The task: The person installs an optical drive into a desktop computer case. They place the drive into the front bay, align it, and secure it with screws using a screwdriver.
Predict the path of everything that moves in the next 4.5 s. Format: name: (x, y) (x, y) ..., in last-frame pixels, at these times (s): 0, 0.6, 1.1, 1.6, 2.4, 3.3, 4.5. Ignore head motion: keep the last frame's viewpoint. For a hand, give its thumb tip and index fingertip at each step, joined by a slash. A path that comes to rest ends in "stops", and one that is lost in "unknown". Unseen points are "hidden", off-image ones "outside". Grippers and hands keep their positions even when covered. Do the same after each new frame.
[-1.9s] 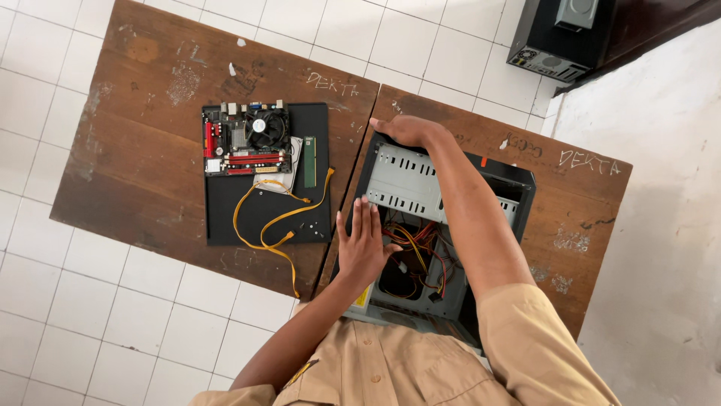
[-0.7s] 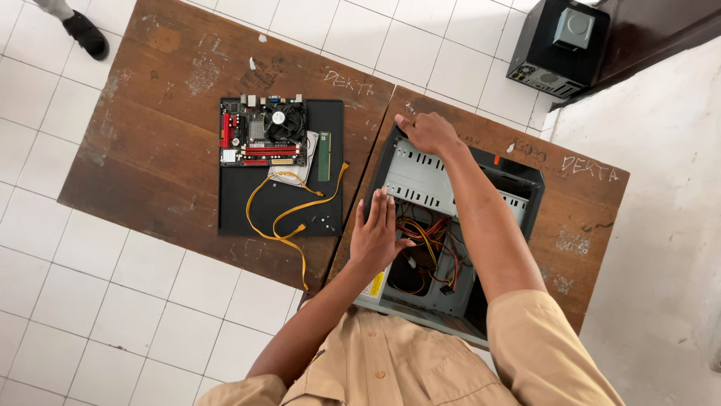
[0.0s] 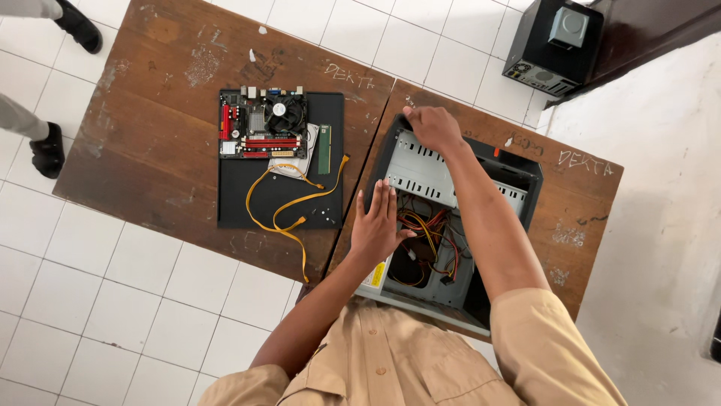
green-handled screwdriver: hidden (515, 292) (515, 292) (515, 292) (515, 292) (515, 292) (441, 270)
small silver screw: hidden hidden hidden hidden hidden (422, 250) (382, 228)
left hand: (417, 235)/(394, 191) (345, 280)/(342, 251) (262, 264)/(262, 254) (260, 264)/(266, 258) (284, 260)/(284, 249) (417, 246)/(420, 249) (380, 213)/(384, 217)
right hand: (405, 104)/(415, 122) (330, 189)/(338, 187) (333, 198)/(335, 202) (331, 197)/(331, 204) (317, 201)/(315, 201) (459, 253)/(458, 247) (454, 289)/(450, 267)

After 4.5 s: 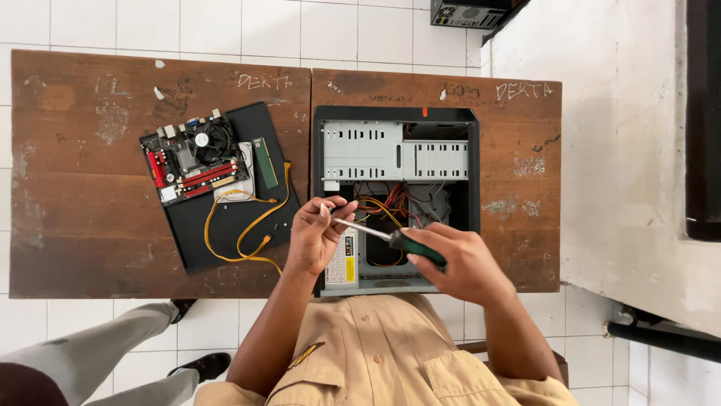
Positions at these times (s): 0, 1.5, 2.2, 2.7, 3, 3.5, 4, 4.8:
green-handled screwdriver: (400, 241) (390, 247) (383, 244) (393, 211) (397, 207) (402, 203) (379, 171) (357, 161)
small silver screw: (333, 219) (328, 220) (320, 212) (330, 194) (333, 191) (335, 185) hidden hidden
left hand: (326, 205)/(332, 207) (322, 215)/(328, 219) (318, 210)/(324, 213) (322, 203)/(331, 191) (330, 207)/(332, 186) (325, 202)/(324, 179) (353, 214)/(336, 184) (354, 214)/(338, 183)
right hand: (415, 256)/(405, 236) (405, 261)/(394, 242) (403, 270)/(398, 235) (416, 221)/(413, 207) (430, 216)/(424, 205) (431, 211)/(429, 203) (391, 179)/(388, 165) (364, 160)/(364, 149)

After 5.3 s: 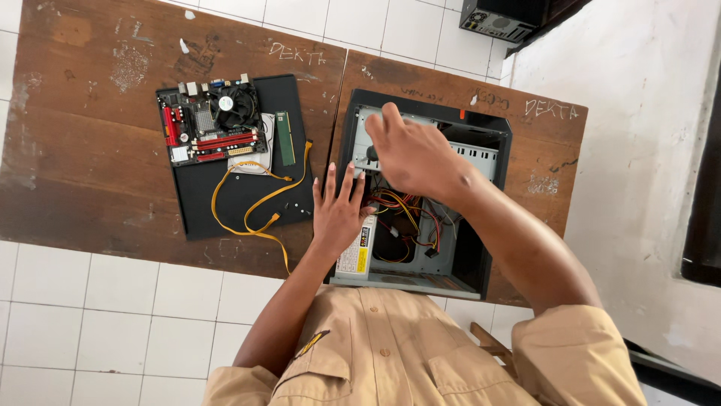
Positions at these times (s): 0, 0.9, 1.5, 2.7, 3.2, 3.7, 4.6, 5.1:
green-handled screwdriver: (373, 153) (369, 153) (370, 149) (370, 149) (371, 156) (373, 157) (380, 158) (418, 142)
left hand: (376, 207)/(363, 174) (377, 207)/(363, 175) (378, 206)/(363, 175) (378, 206)/(363, 175) (379, 208)/(363, 177) (376, 117)/(372, 76) (380, 114)/(375, 96) (378, 115)/(373, 96)
right hand: (372, 144)/(375, 129) (367, 141)/(368, 119) (363, 138)/(387, 128) (366, 156)/(376, 127) (374, 164)/(366, 121) (373, 171)/(378, 144) (377, 173)/(379, 146) (422, 148)/(420, 130)

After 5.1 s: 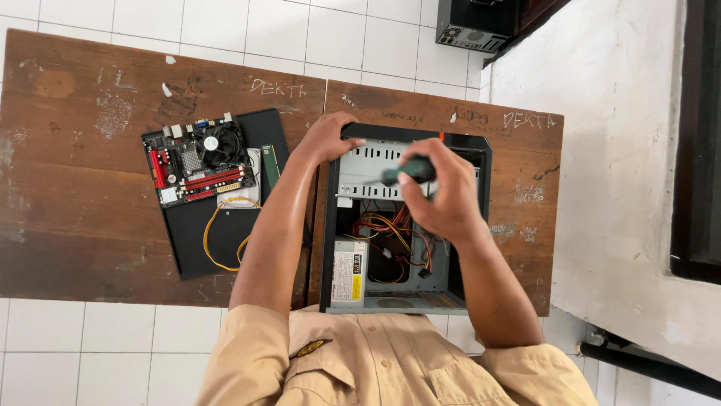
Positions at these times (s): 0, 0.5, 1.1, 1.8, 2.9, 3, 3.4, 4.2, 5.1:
green-handled screwdriver: (400, 174) hidden hidden hidden hidden hidden hidden (407, 177) (373, 177)
left hand: (362, 141)/(356, 123) (364, 140)/(360, 123) (364, 141)/(364, 123) (365, 134)/(365, 125) (352, 164)/(355, 121) (353, 162)/(354, 121) (349, 149)/(355, 120) stops
right hand: (405, 179)/(401, 162) (348, 210)/(363, 169) (350, 208)/(361, 169) (350, 207)/(361, 169) (350, 207)/(362, 168) (351, 208)/(362, 168) (350, 208)/(362, 168) (414, 169)/(409, 153) (380, 169)/(374, 168)

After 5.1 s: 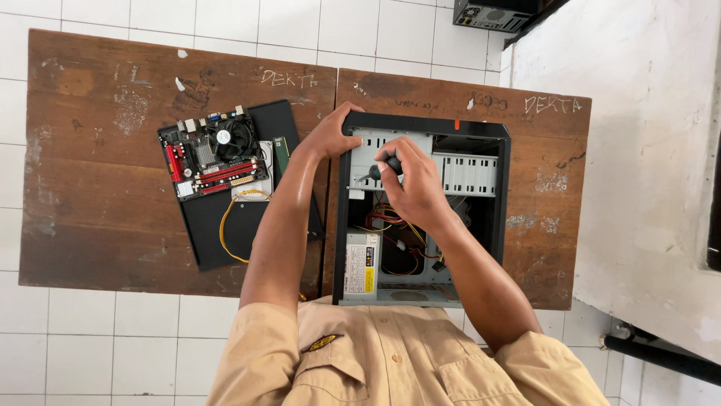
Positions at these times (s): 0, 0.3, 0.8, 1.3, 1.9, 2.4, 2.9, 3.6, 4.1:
green-handled screwdriver: (380, 170) (380, 170) (382, 166) (368, 177) stops
right hand: (386, 161)/(380, 161) (385, 162)/(379, 159) (392, 150)/(383, 148) (360, 181)/(380, 167) (358, 181)/(379, 151) (365, 170)/(374, 157) (363, 179)/(382, 162) (366, 183)/(368, 157) (358, 194)/(369, 148)

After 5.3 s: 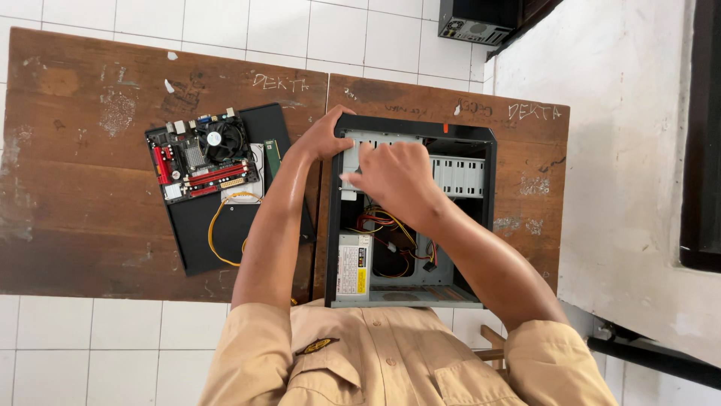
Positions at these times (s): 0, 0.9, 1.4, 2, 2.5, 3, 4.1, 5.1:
left hand: (351, 142)/(355, 112) (348, 141)/(355, 112) (349, 143)/(355, 113) (349, 143)/(355, 113) (350, 144)/(355, 114) (352, 144)/(356, 115) (348, 156)/(355, 113) (373, 174)/(364, 135)
right hand: (344, 178)/(379, 170) (347, 177)/(359, 159) (346, 176)/(369, 160) (345, 171)/(388, 162) (350, 172)/(383, 142) (356, 172)/(375, 144) (348, 148)/(392, 177) (363, 166)/(372, 144)

